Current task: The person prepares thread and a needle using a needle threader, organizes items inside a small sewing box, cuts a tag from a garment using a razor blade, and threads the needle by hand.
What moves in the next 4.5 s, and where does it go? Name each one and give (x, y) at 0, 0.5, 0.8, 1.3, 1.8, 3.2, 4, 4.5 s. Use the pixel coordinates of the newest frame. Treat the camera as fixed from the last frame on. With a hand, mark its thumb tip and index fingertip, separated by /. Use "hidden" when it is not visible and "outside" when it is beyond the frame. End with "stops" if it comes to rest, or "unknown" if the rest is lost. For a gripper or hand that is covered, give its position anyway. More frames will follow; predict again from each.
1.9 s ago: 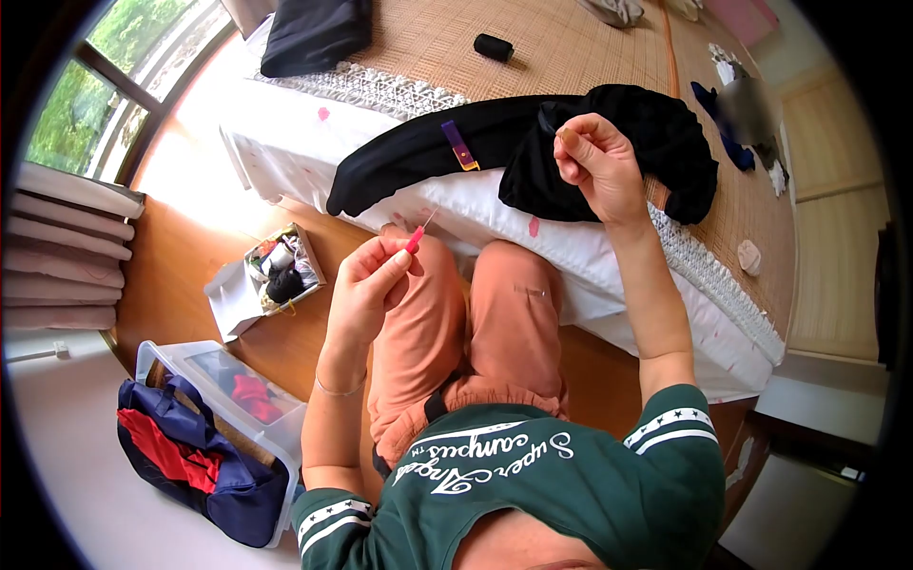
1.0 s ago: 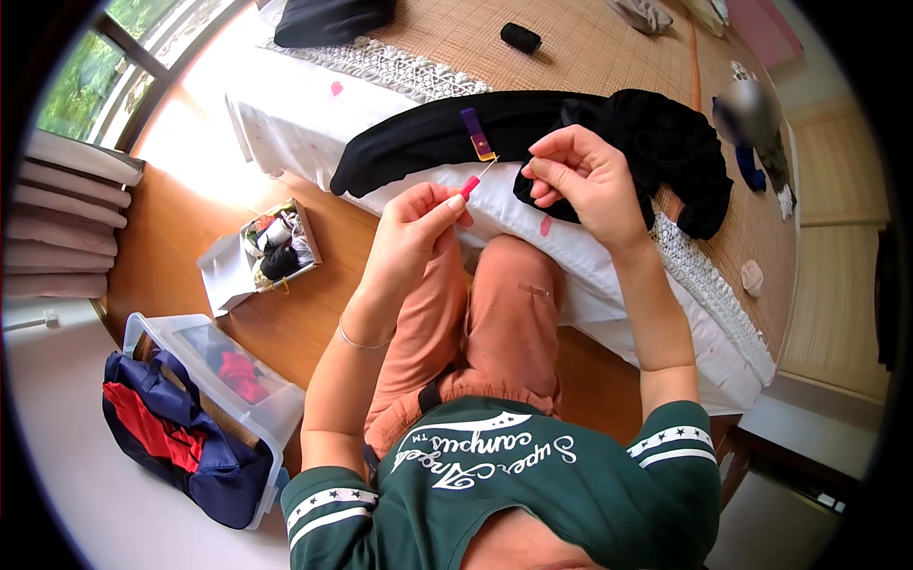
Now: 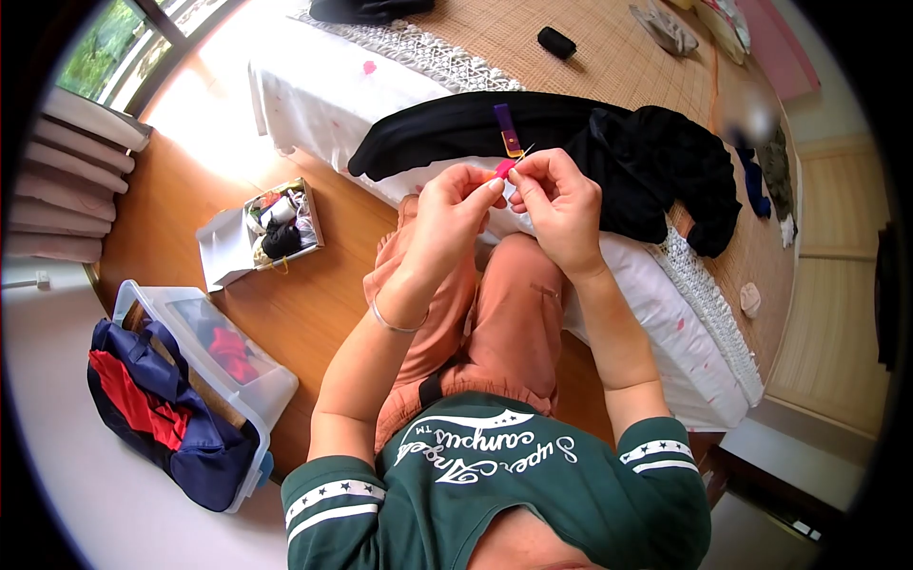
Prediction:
pink and yellow needle threader: (504, 170) (504, 170) (504, 172) (503, 173) (502, 169) (538, 189) stops
sewing needle: (526, 151) (529, 150) (529, 151) (525, 150) (522, 144) (562, 172) (574, 169) (570, 167)
left hand: (500, 179)/(501, 184) (500, 178)/(505, 184) (500, 179)/(503, 184) (496, 181)/(502, 189) (496, 178)/(504, 187) (535, 202)/(539, 195) stops
right hand: (522, 173)/(522, 173) (525, 170)/(519, 167) (528, 170)/(522, 167) (526, 169)/(521, 166) (521, 171)/(522, 170) (574, 165)/(566, 166) (588, 164)/(580, 165) (572, 172)/(578, 167)

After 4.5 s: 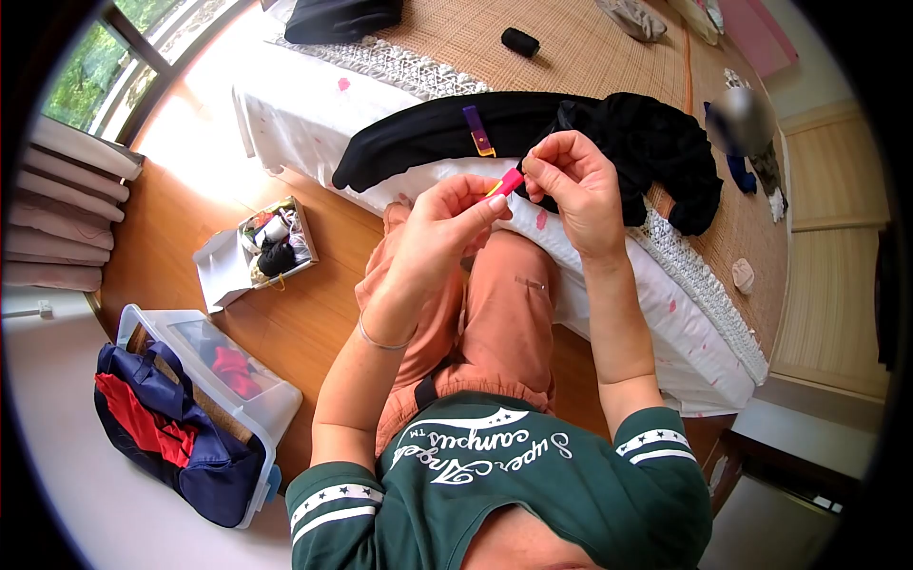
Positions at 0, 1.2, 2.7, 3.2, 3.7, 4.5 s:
pink and yellow needle threader: (506, 184) (509, 138) (543, 42) (568, 16) (511, 7) (494, 25)
sewing needle: (529, 155) (606, 105) (734, 93) (790, 126) (797, 172) (799, 195)
small black thread spool: (519, 43) (519, 43) (519, 43) (554, 44) (524, 18) (572, 17)
left hand: (501, 198)/(506, 191) (508, 154)/(500, 136) (535, 54)/(527, 39) (558, 24)/(552, 10) (502, 17)/(493, 4) (473, 28)/(474, 3)
right hand: (532, 160)/(537, 154) (617, 98)/(619, 99) (747, 97)/(748, 100) (797, 128)/(797, 131) (803, 173)/(802, 174) (801, 200)/(801, 201)

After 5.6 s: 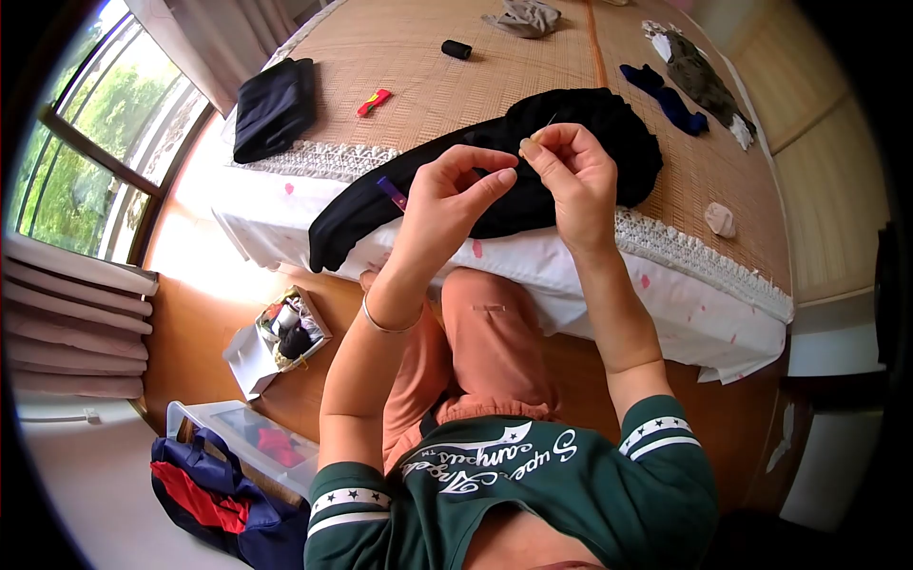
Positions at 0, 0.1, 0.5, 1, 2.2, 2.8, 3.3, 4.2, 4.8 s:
pink and yellow needle threader: (374, 103) (374, 103) (374, 103) (374, 103) (374, 103) (374, 103) (374, 103) (374, 103) (443, 115)
sewing needle: (549, 124) (543, 123) (531, 136) (568, 135) (604, 140) (593, 124) (572, 124) (617, 119) (611, 103)
left hand: (511, 173)/(510, 166) (508, 173)/(508, 168) (493, 164)/(494, 171) (460, 188)/(463, 194) (385, 220)/(392, 226) (351, 229)/(365, 234) (544, 205)/(559, 202) (440, 143)/(434, 139) (437, 122)/(423, 124)
right hand: (529, 142)/(537, 141) (523, 144)/(531, 143) (522, 150)/(523, 144) (553, 142)/(550, 146) (604, 147)/(601, 143) (589, 137)/(585, 135) (572, 128)/(568, 129) (615, 122)/(610, 122) (611, 107)/(607, 107)

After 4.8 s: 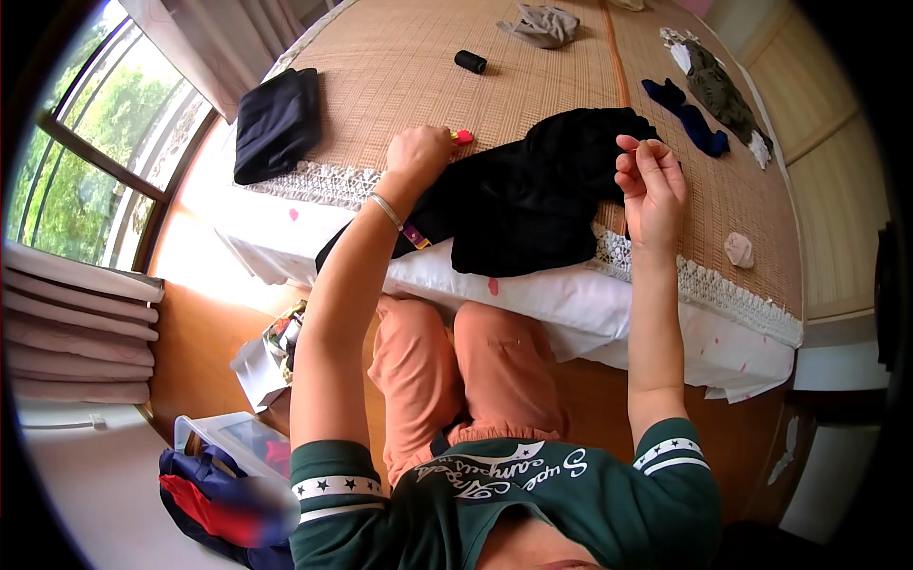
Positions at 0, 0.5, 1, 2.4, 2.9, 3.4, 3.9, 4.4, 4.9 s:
pink and yellow needle threader: (459, 138) (431, 148) (438, 159) stops
sewing needle: (646, 141) (664, 152) (666, 152) (646, 175) (666, 210) (661, 211) hidden hidden hidden
left hand: (452, 146)/(437, 146) (428, 155)/(412, 154) (435, 204)/(440, 203) (395, 140)/(398, 168) (399, 144)/(390, 149) (375, 141)/(355, 133) (171, 297)/(177, 299) (273, 398)/(273, 402) (291, 393)/(273, 389)
right hand: (646, 146)/(641, 145) (662, 153)/(656, 152) (661, 154)/(658, 151) (639, 171)/(640, 174) (620, 212)/(625, 216) (618, 226)/(623, 223) (632, 217)/(634, 206) (340, 318)/(332, 311) (255, 357)/(248, 349)

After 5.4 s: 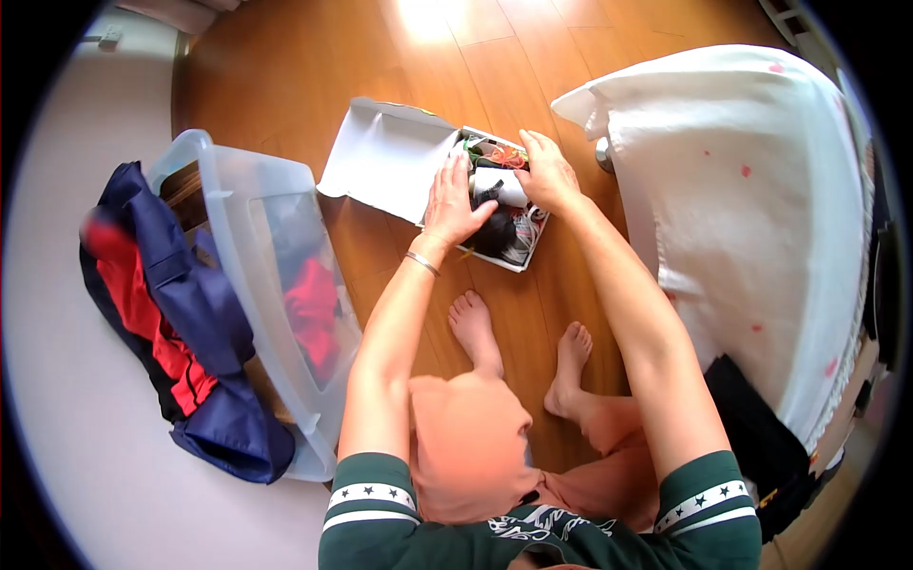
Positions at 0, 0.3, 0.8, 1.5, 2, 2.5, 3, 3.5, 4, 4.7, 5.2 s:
black yarn ball with cream lace: (492, 232) (492, 232) (492, 232) (492, 232) (492, 232) (492, 232) (492, 232) (496, 236) (448, 175) (443, 163) (448, 167)
left hand: (492, 205)/(464, 154) (479, 172)/(476, 129) (506, 185)/(495, 153) (493, 204)/(496, 169) (490, 206)/(490, 172) (493, 195)/(490, 152) (470, 260)/(485, 219) (477, 252)/(492, 214) (454, 196)/(443, 163) (451, 175)/(441, 157) (452, 183)/(442, 154)
right hand: (518, 169)/(526, 134) (501, 181)/(503, 158) (527, 166)/(519, 152) (521, 175)/(515, 168) (513, 182)/(512, 180) (533, 186)/(525, 173) (553, 247)/(562, 252) (526, 211)/(515, 186) (518, 211)/(516, 173) (474, 243)/(461, 237) (496, 251)/(489, 251)

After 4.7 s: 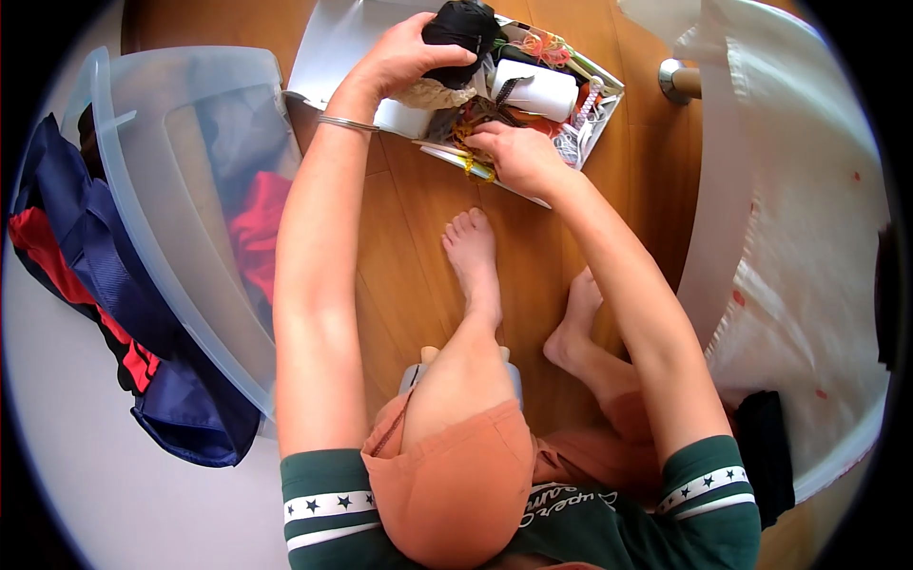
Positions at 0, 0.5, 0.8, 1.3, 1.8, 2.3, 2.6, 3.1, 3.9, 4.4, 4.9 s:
black yarn ball with cream lace: (461, 38) (470, 44) (472, 42) (475, 42) stops
grey variegated yarn ball: (566, 147) (566, 147) (566, 147) (566, 147) (566, 147) (566, 147) (566, 147) (566, 147) (557, 158) (550, 165) (541, 170)
right hand: (493, 154)/(475, 142) (520, 167)/(509, 164) (505, 169)/(479, 150) (506, 158)/(493, 139) (497, 155)/(491, 138) (515, 165)/(509, 150) (516, 175)/(502, 158) (518, 173)/(515, 159) (524, 154)/(498, 136) (563, 155)/(587, 135) (533, 180)/(567, 147)

